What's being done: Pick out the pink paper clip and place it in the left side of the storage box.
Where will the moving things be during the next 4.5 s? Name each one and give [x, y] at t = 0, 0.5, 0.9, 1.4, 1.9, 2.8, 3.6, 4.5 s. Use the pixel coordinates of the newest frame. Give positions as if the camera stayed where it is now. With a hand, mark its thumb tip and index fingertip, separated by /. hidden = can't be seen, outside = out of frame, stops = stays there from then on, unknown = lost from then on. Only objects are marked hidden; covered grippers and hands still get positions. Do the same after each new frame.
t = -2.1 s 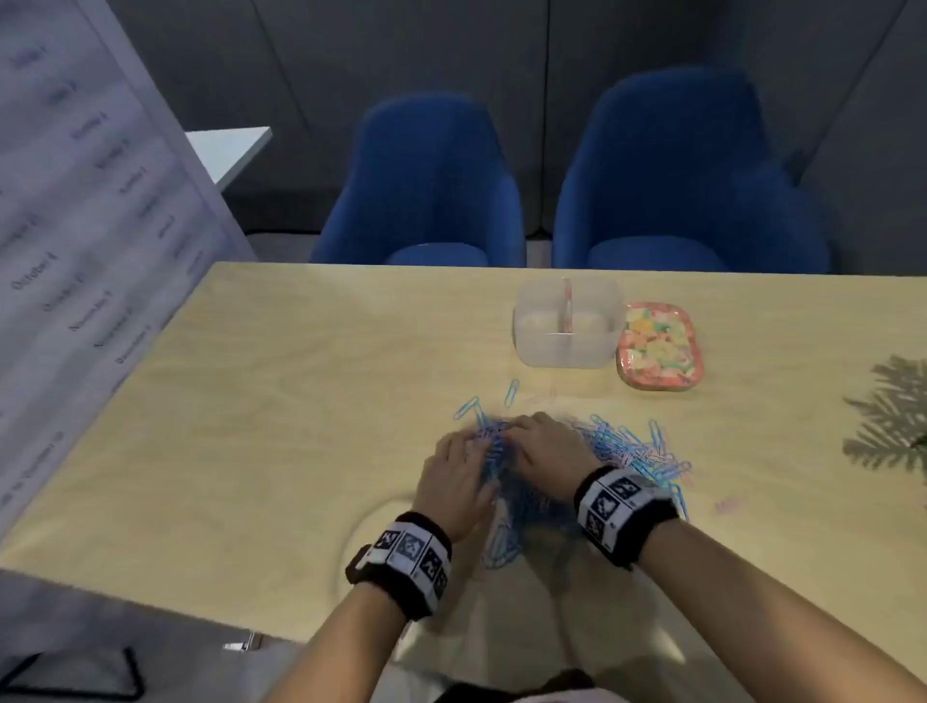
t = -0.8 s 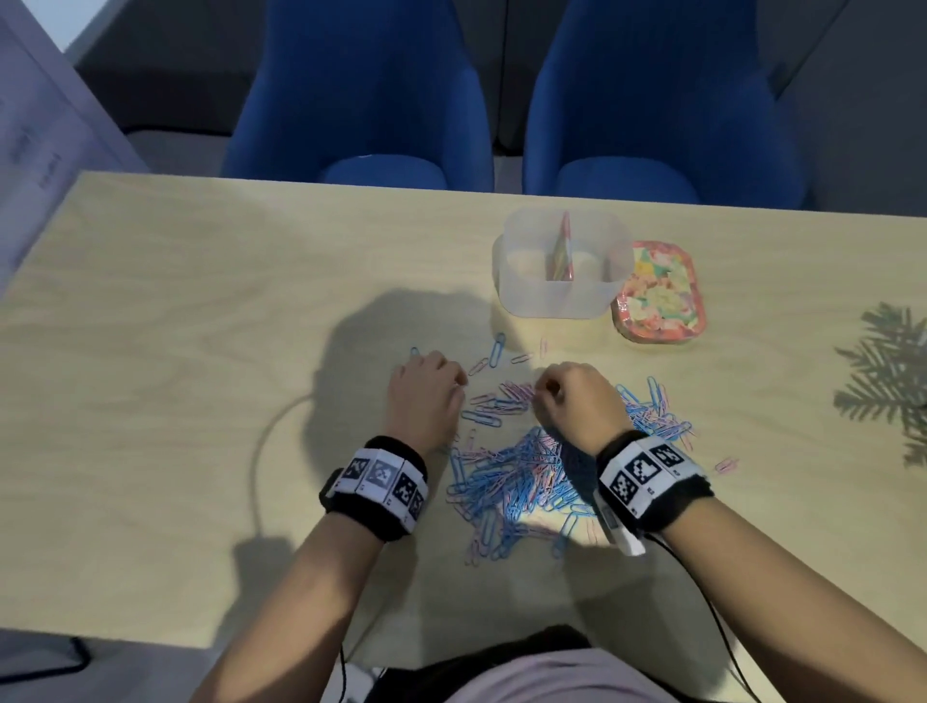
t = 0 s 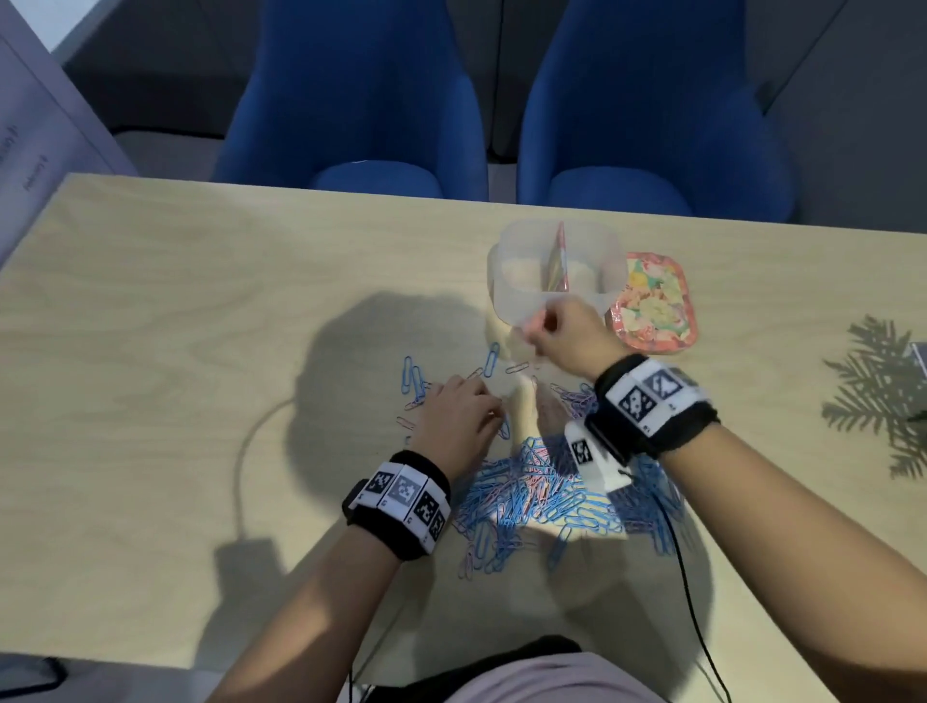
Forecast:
left hand: [504, 412]/[505, 409] [491, 420]/[475, 369] [496, 413]/[483, 386] [506, 425]/[488, 401] [483, 407]/[483, 407] [487, 373]/[488, 370] [408, 341]/[421, 334] [396, 394]/[402, 394]
right hand: [529, 323]/[533, 338] [538, 306]/[535, 324] [519, 365]/[520, 365] [552, 427]/[528, 387] [543, 415]/[550, 418] [535, 384]/[522, 382] [530, 406]/[522, 401] [462, 369]/[454, 366]

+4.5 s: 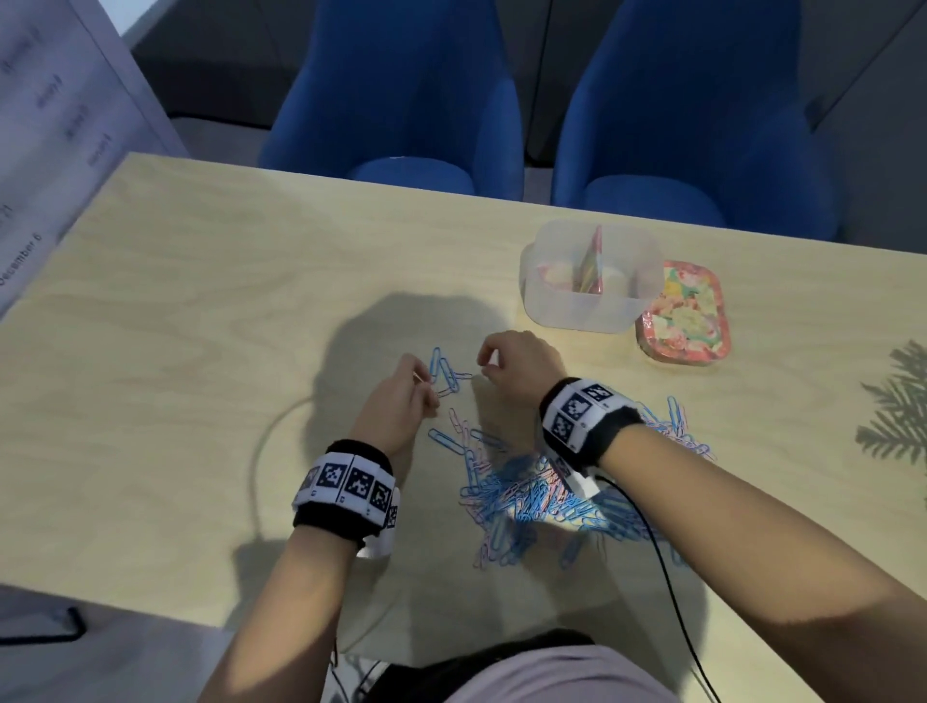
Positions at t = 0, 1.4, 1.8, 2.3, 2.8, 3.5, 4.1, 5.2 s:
pile of blue and pink paper clips: [558, 488] [558, 488] [558, 488] [558, 488] [558, 488] [558, 488] [650, 458] [673, 478]
left hand: [423, 382]/[429, 383] [452, 407]/[445, 414] [432, 407]/[450, 406] [472, 424]/[457, 426] [471, 396]/[464, 400] [571, 255]/[581, 247] [486, 484]/[490, 470] [495, 454]/[491, 450]
right hand: [490, 364]/[482, 361] [509, 389]/[515, 399] [504, 406]/[498, 405] [492, 448]/[500, 440] [582, 274]/[582, 284] [655, 355]/[623, 352] [590, 498]/[574, 508] [611, 425]/[596, 438]

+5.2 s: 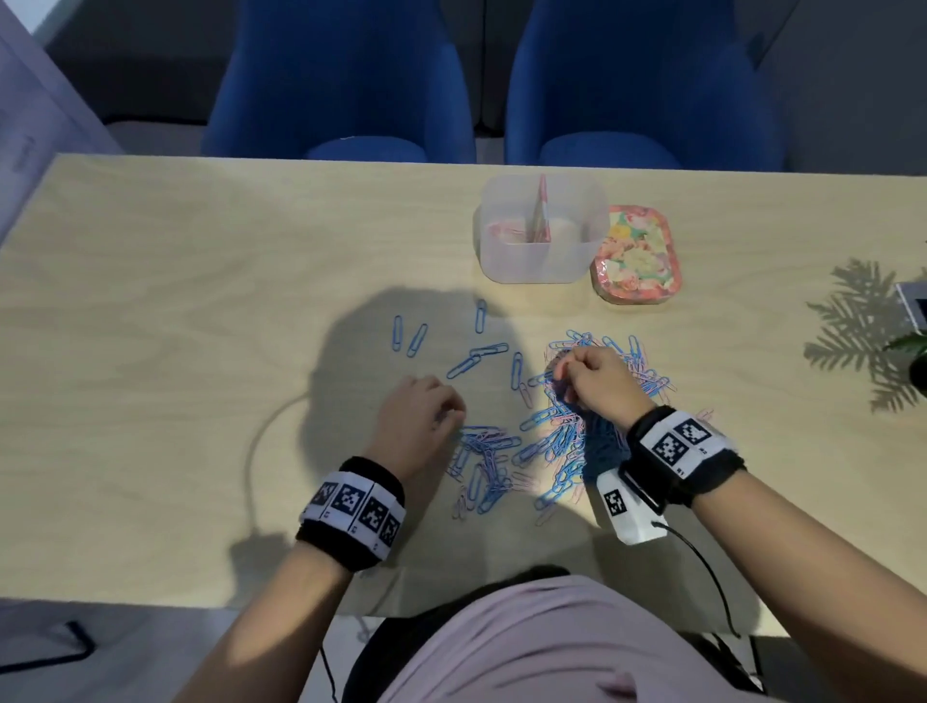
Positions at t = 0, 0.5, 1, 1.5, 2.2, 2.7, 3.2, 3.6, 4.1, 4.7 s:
left hand: [463, 409]/[460, 407] [482, 449]/[480, 439] [450, 419]/[452, 418] [459, 419]/[456, 415] [460, 431]/[442, 424] [397, 388]/[413, 388] [423, 439]/[417, 429] [396, 402]/[395, 402] [423, 432]/[408, 427] [427, 432]/[422, 438]
right hand: [572, 369]/[558, 381] [526, 395]/[524, 399] [511, 415]/[509, 420] [482, 417]/[486, 410] [497, 399]/[494, 393] [498, 407]/[510, 415] [484, 459]/[481, 437] [490, 450]/[494, 442] [539, 403]/[520, 405] [503, 455]/[510, 451]

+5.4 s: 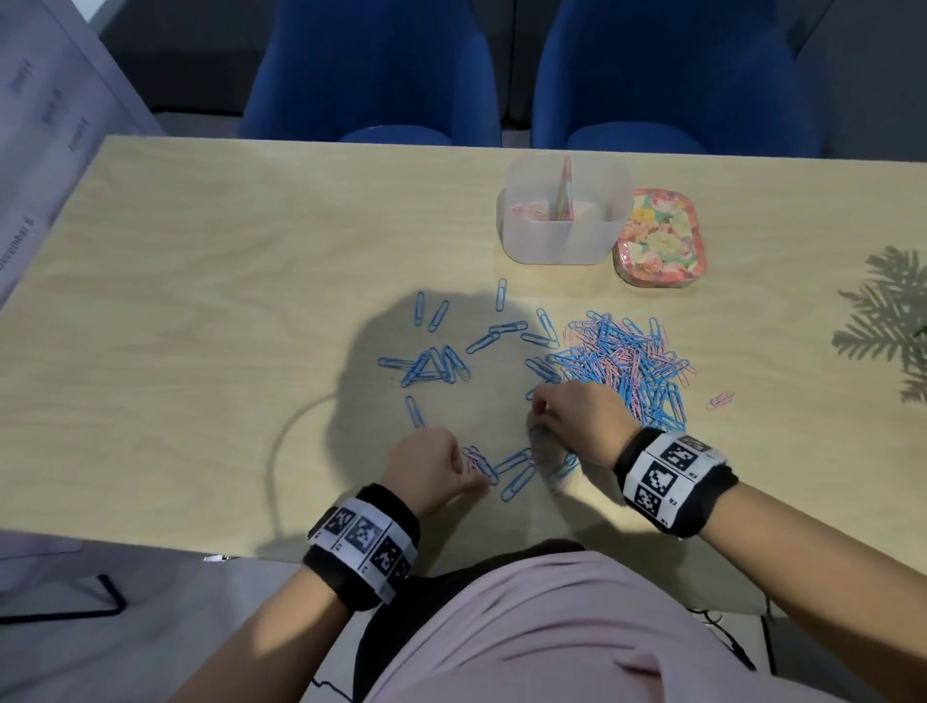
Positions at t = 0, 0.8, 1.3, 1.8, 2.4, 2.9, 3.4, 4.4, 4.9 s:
bunch of pink paper clips: hidden hidden hidden [561, 196] [540, 212] stops
left hand: [487, 474]/[449, 478] [452, 358]/[439, 367] [547, 184]/[549, 185] [510, 198]/[527, 192] [520, 466]/[509, 459] [538, 482]/[532, 474] [547, 467]/[537, 477] [556, 467]/[542, 471] [582, 488]/[569, 480]
right hand: [541, 409]/[538, 407] [470, 445]/[477, 435] [613, 322]/[619, 344] [568, 156]/[558, 163] [603, 443]/[572, 441] [601, 476]/[587, 483] [603, 450]/[580, 447] [596, 408]/[593, 408] [666, 377]/[665, 382]

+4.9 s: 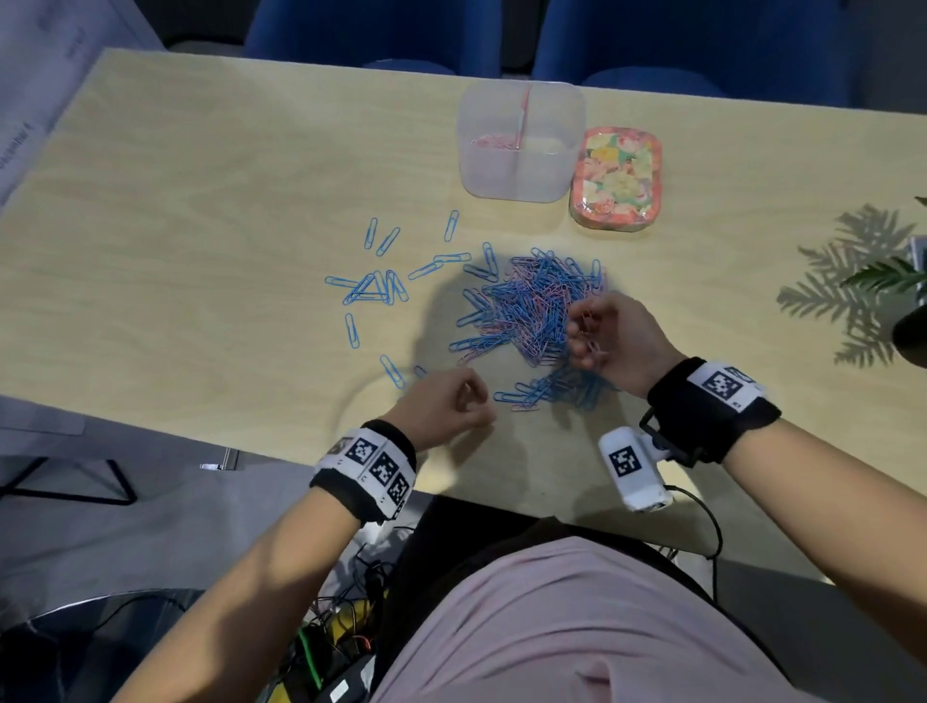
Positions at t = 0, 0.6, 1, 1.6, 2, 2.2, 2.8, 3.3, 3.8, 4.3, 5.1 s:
left hand: [491, 409]/[482, 402] [478, 365]/[476, 378] [469, 354]/[454, 362] [475, 339]/[473, 351] [495, 308]/[481, 317] [480, 343]/[472, 332] [499, 361]/[496, 353] [497, 306]/[507, 298] [528, 311]/[526, 321] [552, 313]/[548, 306] [462, 178]/[465, 185]
right hand: [581, 310]/[573, 312] [514, 360]/[512, 356] [525, 384]/[525, 390] [674, 320]/[671, 322] [639, 351]/[641, 351] [642, 357]/[654, 367] [600, 337]/[591, 355] [575, 350]/[572, 352] [576, 323]/[569, 322] [590, 294]/[579, 298] [507, 49]/[471, 84]

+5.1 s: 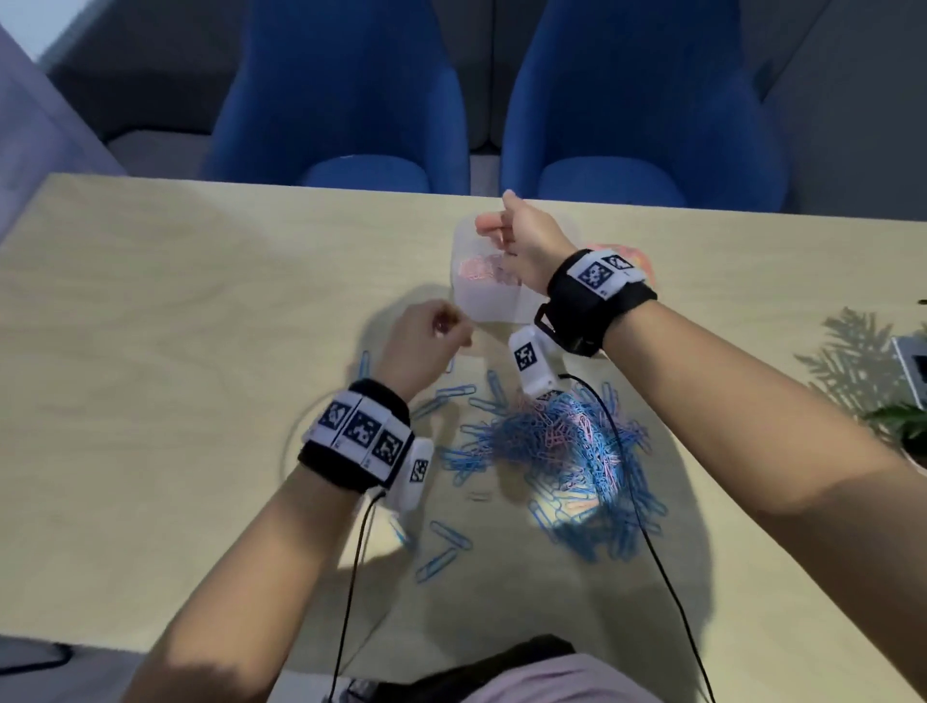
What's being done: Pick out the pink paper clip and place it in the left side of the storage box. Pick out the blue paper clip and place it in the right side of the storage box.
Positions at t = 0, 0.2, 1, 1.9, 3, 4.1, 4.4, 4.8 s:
bunch of pink paper clips: hidden hidden hidden hidden hidden hidden [647, 428] [729, 475]
pile of blue and pink paper clips: [565, 457] [565, 457] [562, 460] [587, 486] stops
left hand: [469, 324]/[472, 331] [474, 256]/[483, 259] [534, 482]/[534, 461] [528, 414]/[536, 398] [504, 394]/[501, 385] [550, 386]/[566, 387] [623, 381]/[617, 388] [608, 392]/[615, 393]
right hand: [502, 194]/[467, 226] [544, 211]/[539, 197] [595, 461]/[570, 464] [583, 416]/[570, 413] [556, 414]/[576, 412] [597, 422]/[622, 430] [644, 422]/[648, 432] [734, 459]/[731, 459]

